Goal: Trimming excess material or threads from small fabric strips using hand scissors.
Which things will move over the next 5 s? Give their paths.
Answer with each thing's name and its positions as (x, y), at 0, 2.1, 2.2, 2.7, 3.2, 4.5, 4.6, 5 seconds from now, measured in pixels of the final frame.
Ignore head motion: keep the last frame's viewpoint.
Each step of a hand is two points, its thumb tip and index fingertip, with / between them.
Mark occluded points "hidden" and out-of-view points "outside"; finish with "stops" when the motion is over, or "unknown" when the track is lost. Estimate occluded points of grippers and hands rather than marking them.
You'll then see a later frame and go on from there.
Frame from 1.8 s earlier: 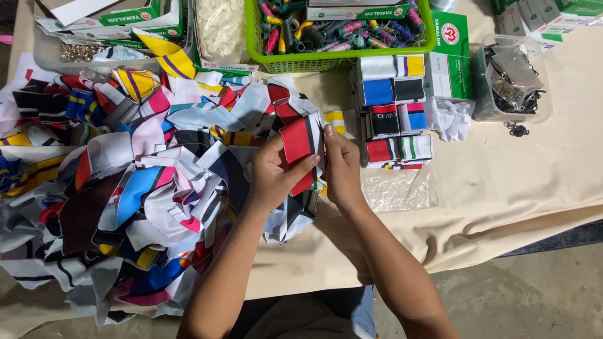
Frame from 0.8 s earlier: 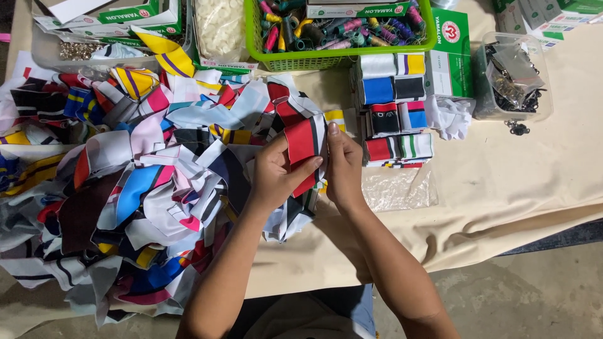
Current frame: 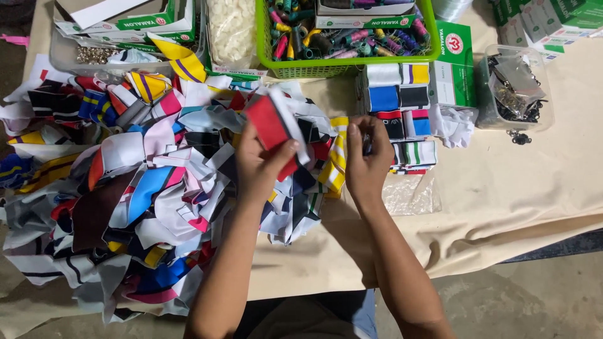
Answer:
red, black and white fabric strip: (278, 130) (300, 155) (298, 156) (300, 156) (299, 156) (301, 158) (301, 159) (282, 149)
small thread snips: (367, 139) (325, 137) (323, 139) (327, 137) (326, 136) (330, 133) (330, 136) (345, 132)
right hand: (355, 124)/(352, 122) (304, 135)/(311, 150) (304, 136)/(310, 149) (307, 132)/(313, 149) (308, 133)/(314, 149) (309, 138)/(313, 146) (306, 143)/(309, 143) (323, 130)/(321, 128)

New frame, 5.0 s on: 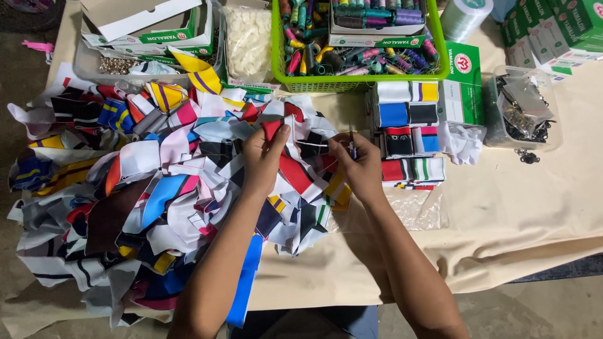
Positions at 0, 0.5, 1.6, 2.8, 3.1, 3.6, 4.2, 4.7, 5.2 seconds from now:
red, black and white fabric strip: (290, 160) (295, 156) (297, 160) (287, 147) (286, 145) (295, 146) (290, 145) stops
small thread snips: (352, 145) (327, 162) (317, 160) (315, 161) (315, 162) (320, 159) (315, 162) stops
left hand: (287, 126)/(290, 135) (297, 137)/(294, 133) (294, 126)/(297, 127) (307, 147)/(289, 115) (304, 146)/(286, 114) (322, 161)/(302, 126) (304, 140)/(286, 122) stops
right hand: (331, 143)/(330, 141) (342, 148)/(321, 148) (324, 152)/(313, 164) (323, 151)/(311, 163) (323, 151)/(311, 161) (328, 151)/(315, 163) (323, 153)/(311, 163) stops

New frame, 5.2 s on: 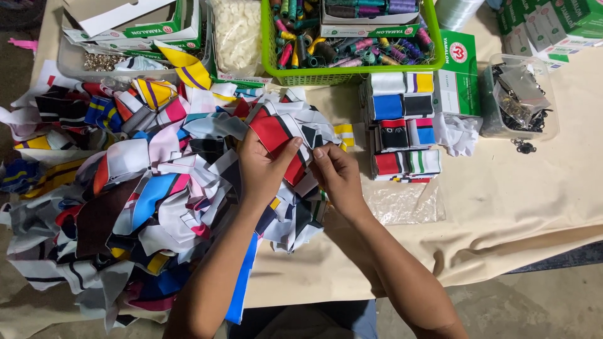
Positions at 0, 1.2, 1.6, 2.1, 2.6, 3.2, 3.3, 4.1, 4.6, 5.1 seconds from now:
left hand: (303, 135)/(279, 118) (309, 137)/(284, 117) (311, 141)/(286, 121) (311, 146)/(288, 124) (311, 147)/(290, 127) (313, 149)/(292, 127) (313, 150)/(293, 127) (319, 151)/(300, 128) (321, 154)/(302, 129) (290, 138)/(271, 118)
right hand: (318, 149)/(307, 163) (320, 148)/(311, 166) (321, 149)/(310, 167) (321, 149)/(312, 169) (324, 148)/(312, 168) (324, 148)/(314, 170) (323, 148)/(314, 169) (326, 147)/(315, 169) (326, 146)/(316, 167) (324, 138)/(317, 160)

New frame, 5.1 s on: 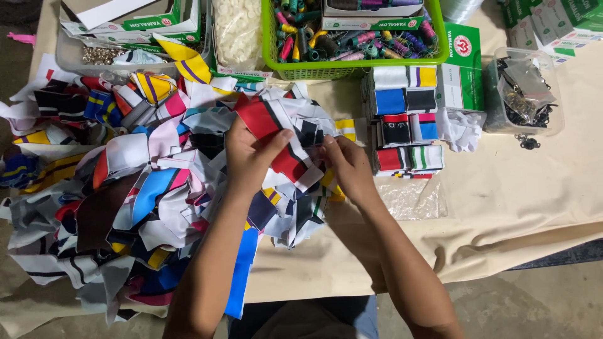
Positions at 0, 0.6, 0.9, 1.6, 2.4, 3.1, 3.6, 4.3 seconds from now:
red, black and white fabric strip: (278, 139) (303, 137) (310, 147) (303, 151) (288, 142) (296, 149) (297, 151) (282, 143)
small thread snips: (323, 153) (336, 151) (350, 140) (343, 144) (317, 155) (320, 152) (318, 148) (325, 146)
left hand: (291, 131)/(272, 111) (298, 140)/(300, 124) (280, 116)/(285, 131) (305, 130)/(312, 134) (301, 138)/(290, 121) (306, 138)/(296, 123) (293, 122)/(294, 120) (297, 130)/(281, 117)
right hand: (326, 132)/(318, 154) (315, 159)/(318, 170) (330, 147)/(331, 155) (320, 149)/(317, 149) (327, 147)/(311, 146) (331, 143)/(317, 145) (327, 138)/(318, 140) (330, 136)/(319, 155)

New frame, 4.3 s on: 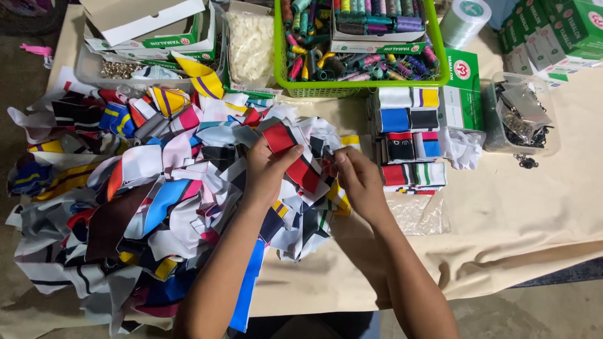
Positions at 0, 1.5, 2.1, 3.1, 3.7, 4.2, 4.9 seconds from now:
red, black and white fabric strip: (292, 158) (300, 148) stops
left hand: (307, 146)/(291, 133) (321, 154)/(306, 139) (321, 155)/(303, 139) (328, 163)/(312, 144) (325, 162)/(309, 142) stops
right hand: (339, 152)/(328, 170) (331, 155)/(319, 178) (334, 155)/(322, 180) (334, 153)/(325, 182) (336, 155)/(326, 180) (336, 154)/(325, 183) (342, 153)/(329, 179)

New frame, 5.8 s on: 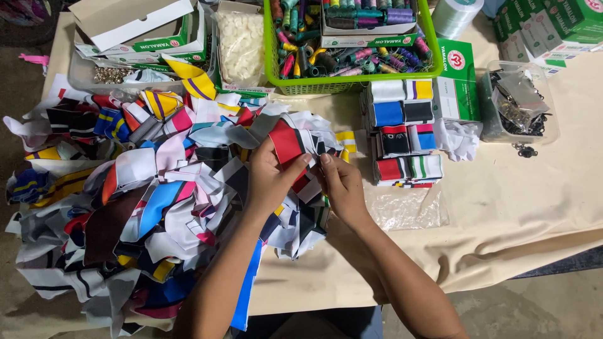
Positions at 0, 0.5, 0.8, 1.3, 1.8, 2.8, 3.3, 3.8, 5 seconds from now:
small thread snips: (319, 167) (323, 166) (321, 167) (323, 166) (323, 166) (325, 167) (328, 168) (327, 168) (347, 158)
left hand: (313, 156)/(298, 138) (317, 159)/(301, 139) (319, 160)/(303, 137) (318, 157)/(299, 136) (320, 158)/(301, 137) (324, 162)/(307, 139) (327, 167)/(311, 141) (324, 163)/(305, 137) (291, 144)/(291, 136)
right hand: (327, 156)/(312, 178) (328, 151)/(317, 182) (327, 151)/(317, 181) (330, 152)/(319, 181) (328, 153)/(317, 181) (331, 153)/(320, 178) (336, 151)/(326, 179) (334, 152)/(325, 179) (331, 152)/(329, 141)

